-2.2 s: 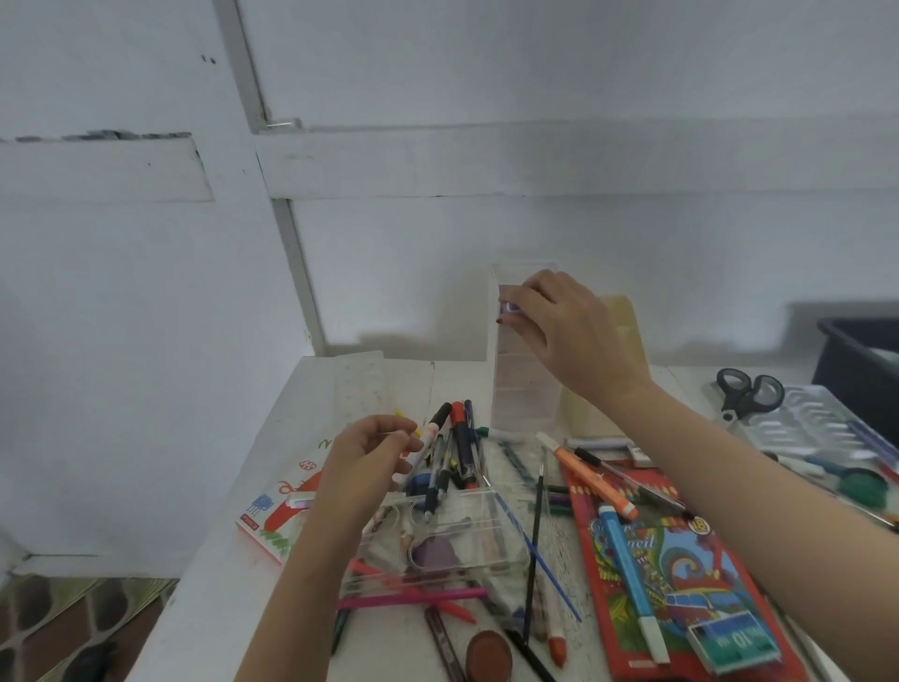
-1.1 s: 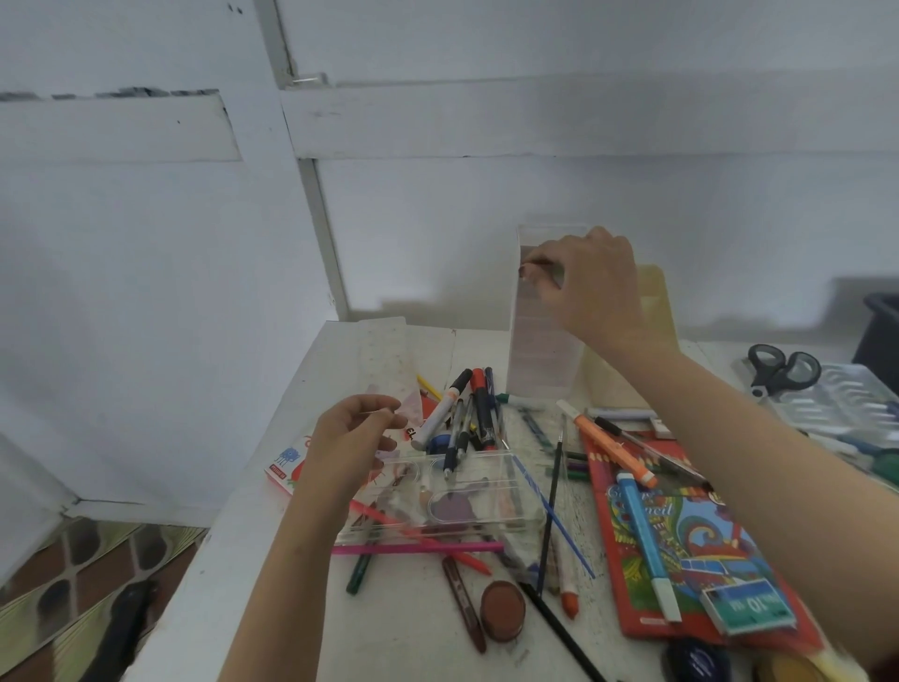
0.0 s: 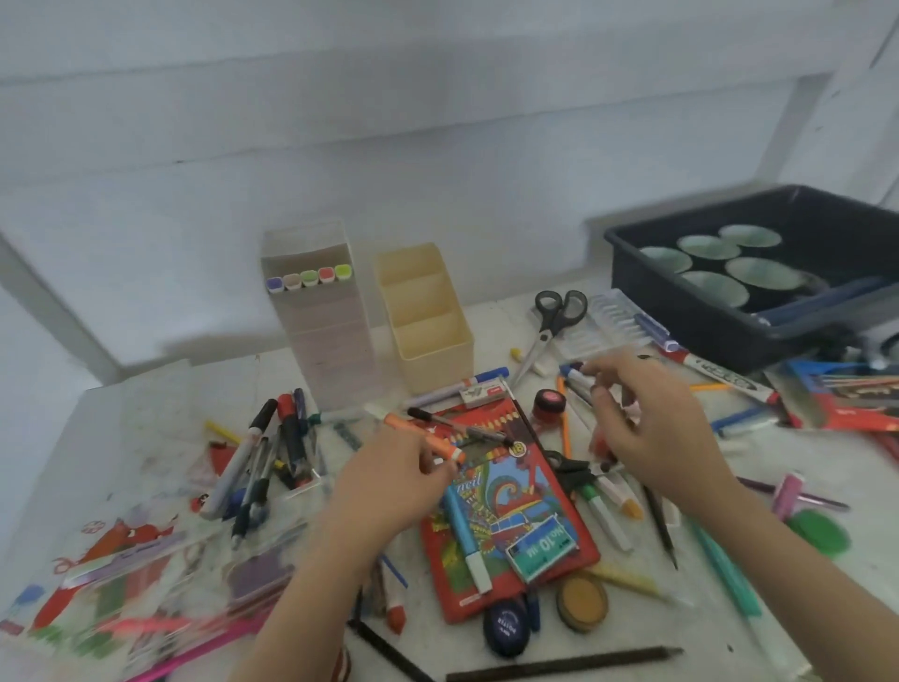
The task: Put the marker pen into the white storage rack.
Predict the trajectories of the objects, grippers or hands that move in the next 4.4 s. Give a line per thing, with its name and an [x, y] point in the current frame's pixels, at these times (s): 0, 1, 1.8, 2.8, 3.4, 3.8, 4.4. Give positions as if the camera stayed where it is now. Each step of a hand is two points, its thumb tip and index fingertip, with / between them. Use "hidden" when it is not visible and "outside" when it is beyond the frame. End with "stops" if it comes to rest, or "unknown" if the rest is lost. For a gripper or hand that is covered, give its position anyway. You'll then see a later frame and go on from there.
orange marker: [419, 435] [412, 398] [341, 300] [345, 314] hidden hidden hidden
blue marker: [465, 537] [311, 431] [237, 334] [260, 303] [335, 314] [336, 314] hidden
left hand: [457, 455]/[433, 475] [293, 420]/[291, 416] [246, 325]/[203, 266] [265, 307]/[250, 269] [333, 321]/[333, 303] [333, 313]/[331, 315] [328, 307]/[334, 307]
right hand: [595, 387]/[581, 371] [404, 390]/[413, 390] [357, 308]/[339, 291] [365, 324]/[361, 313] [376, 323]/[358, 316] [381, 328]/[361, 319] [384, 333]/[359, 315]

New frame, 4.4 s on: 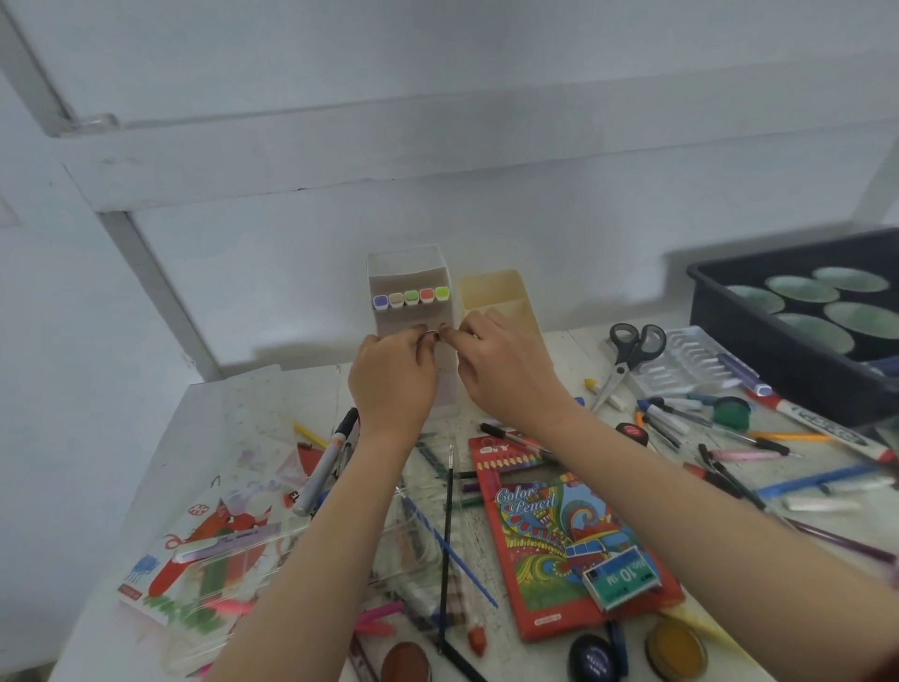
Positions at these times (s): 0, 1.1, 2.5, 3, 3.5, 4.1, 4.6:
purple marker: [740, 370] hidden [754, 374] [753, 375] [674, 350] [472, 312] [418, 336]
teal marker: hidden [837, 628] [837, 628] [822, 603] [602, 396] [388, 345] [361, 347]
left hand: [424, 326]/[427, 326] [596, 385]/[596, 370] [820, 574]/[792, 549] [787, 526]/[767, 495] [568, 399]/[582, 372] [363, 344]/[363, 321] [346, 354]/[340, 324]
right hand: [474, 354]/[452, 336] [759, 378]/[745, 365] [726, 339]/[743, 339] [725, 347]/[731, 336] [652, 339]/[660, 340] [486, 311]/[485, 302] [409, 335]/[418, 333]

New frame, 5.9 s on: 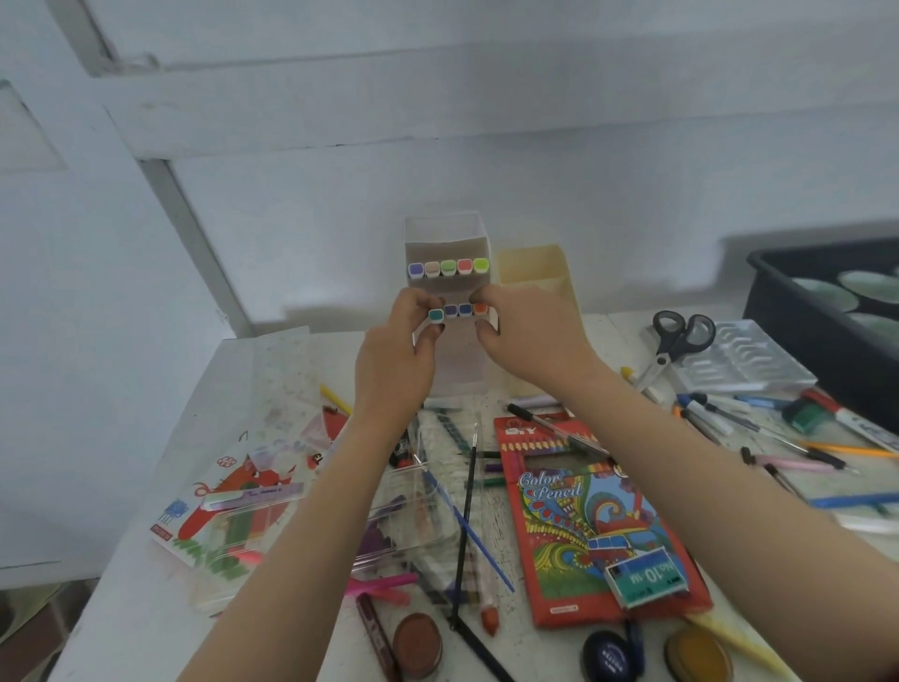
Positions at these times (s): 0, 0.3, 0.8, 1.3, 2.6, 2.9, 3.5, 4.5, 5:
pale yellow marker: [740, 643] [740, 643] [740, 643] [740, 643] [572, 452] [454, 430] [477, 313] [423, 316] [422, 314]
left hand: [432, 322]/[439, 303] [429, 317]/[436, 295] [434, 332]/[437, 289] [502, 399]/[504, 373] [600, 490]/[562, 432] [483, 455]/[469, 427] [419, 454]/[388, 396] [375, 455]/[347, 407] [386, 452]/[360, 406]
right hand: [479, 306]/[474, 300] [482, 307]/[472, 297] [482, 312]/[468, 285] [701, 439]/[703, 445] [560, 425]/[588, 429] [489, 405]/[485, 462] [498, 293]/[500, 284] [416, 318]/[417, 305] [418, 313]/[420, 298]

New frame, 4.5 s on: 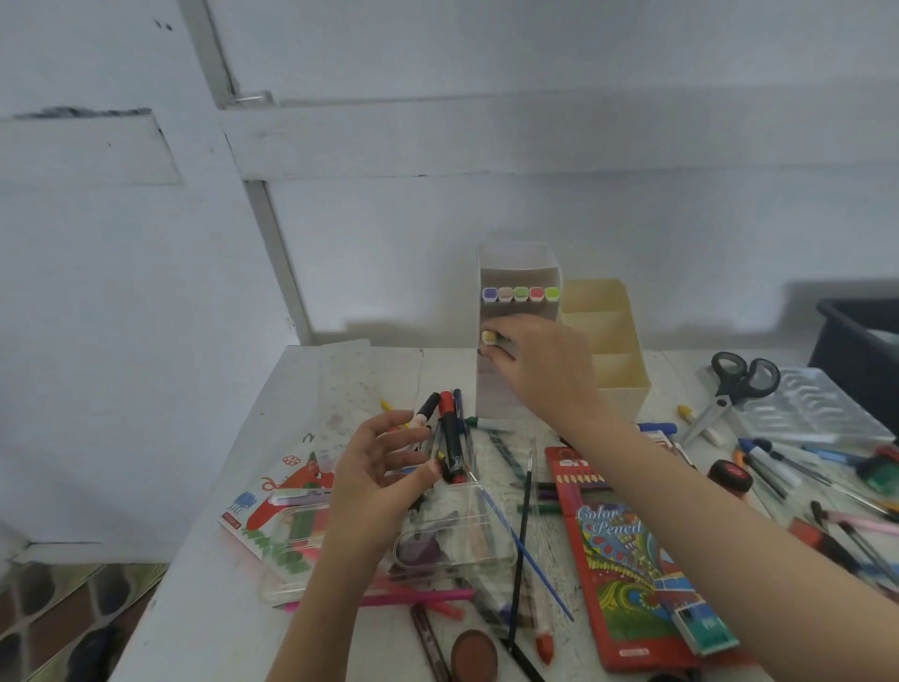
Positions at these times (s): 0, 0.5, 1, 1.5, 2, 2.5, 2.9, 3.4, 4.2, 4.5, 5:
pink marker: outside outside outside outside outside [859, 466] [630, 344] [561, 351] [527, 368] [526, 369] hidden
left hand: [440, 467]/[417, 417] [451, 465]/[430, 418] [607, 445]/[605, 394] [894, 547]/outside outside [647, 492]/[680, 478] [501, 490]/[517, 467] [464, 472]/[478, 452] [420, 466]/[428, 445] [423, 465]/[432, 444] [351, 439]/[390, 434]
right hand: [484, 339]/[485, 327] [485, 335]/[486, 321] [643, 441]/[629, 409] outside outside [794, 422]/[786, 419] [606, 339]/[606, 333] [566, 361]/[558, 334] [539, 383]/[534, 374] [536, 383]/[527, 372] [512, 376]/[491, 319]

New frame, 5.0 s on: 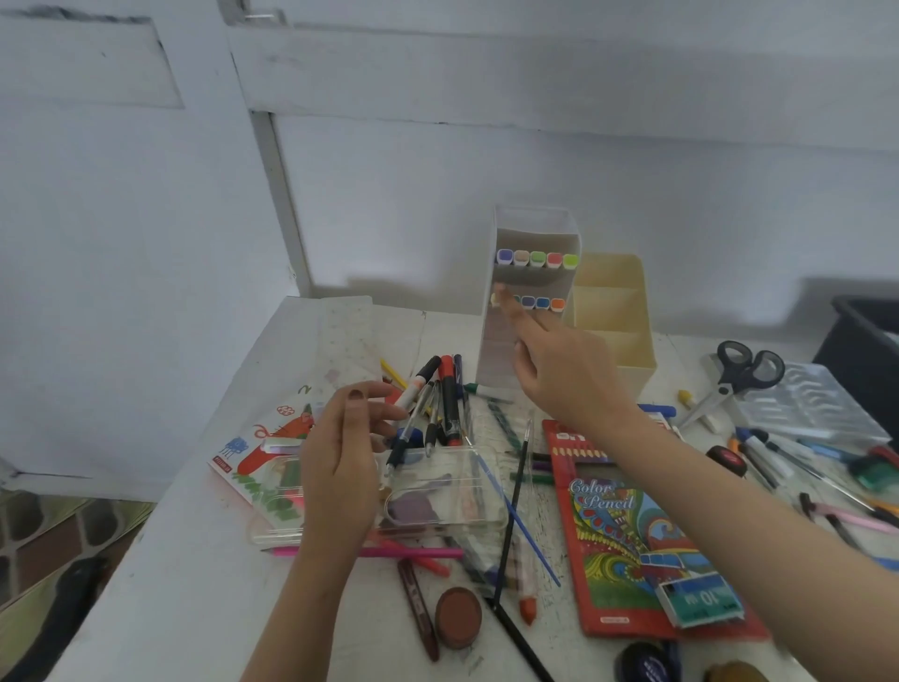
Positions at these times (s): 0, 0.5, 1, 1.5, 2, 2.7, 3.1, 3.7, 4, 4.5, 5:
pale lilac marker: [284, 446] [284, 446] [284, 446] [284, 446] [284, 446] [284, 446] [297, 445] [406, 339] [534, 325] [531, 343] [529, 343]
left hand: [350, 393]/[390, 391] [289, 400]/[338, 391] [241, 423]/[284, 406] [258, 461]/[288, 439] [351, 445]/[371, 429] [216, 518]/[229, 479] [135, 561]/[153, 524] [163, 509]/[169, 475] [241, 456]/[252, 428] [266, 447]/[275, 419] [277, 444]/[288, 418]
right hand: [518, 345]/[504, 283] [515, 356]/[504, 295] [524, 358]/[509, 335] [581, 460]/[579, 477] [663, 536]/[659, 547] [491, 449]/[482, 455] [289, 417]/[292, 410] [389, 323]/[392, 284] [520, 331]/[537, 328] [528, 348]/[545, 348] [522, 347]/[534, 343]

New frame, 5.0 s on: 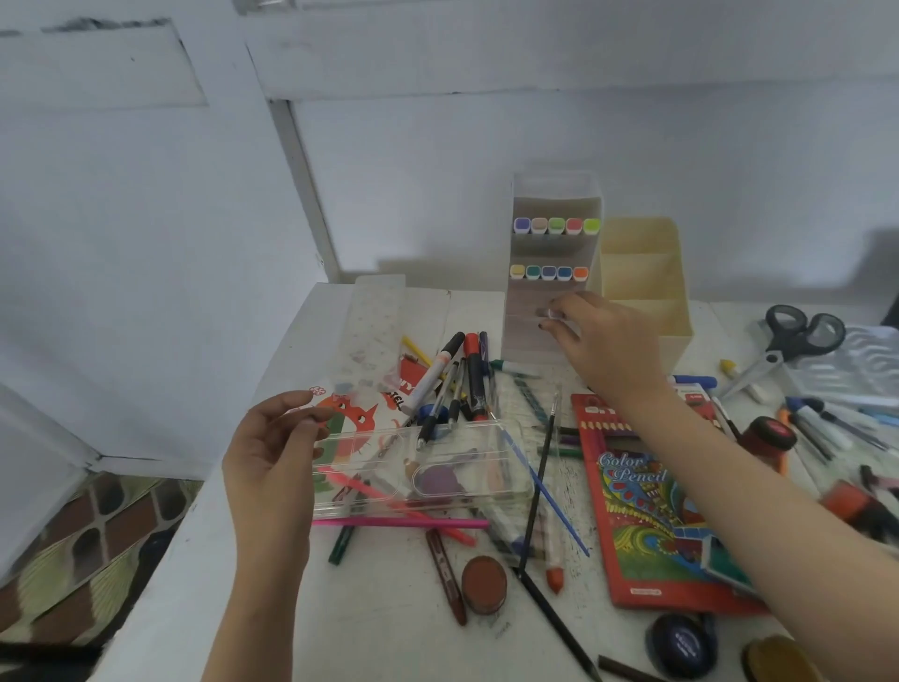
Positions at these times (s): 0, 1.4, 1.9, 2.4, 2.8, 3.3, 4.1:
pale lilac marker: [553, 315] [572, 314] [572, 314] [572, 314] [572, 314] [572, 314] hidden
pale blue-grey marker: hidden outside outside outside outside [857, 386] [590, 292]
left hand: [306, 420]/[313, 395] outside outside outside outside [855, 394]/[888, 377] [477, 437]/[477, 407]
right hand: [546, 320]/[558, 316] outside outside outside outside outside/[873, 401] [590, 295]/[589, 288]

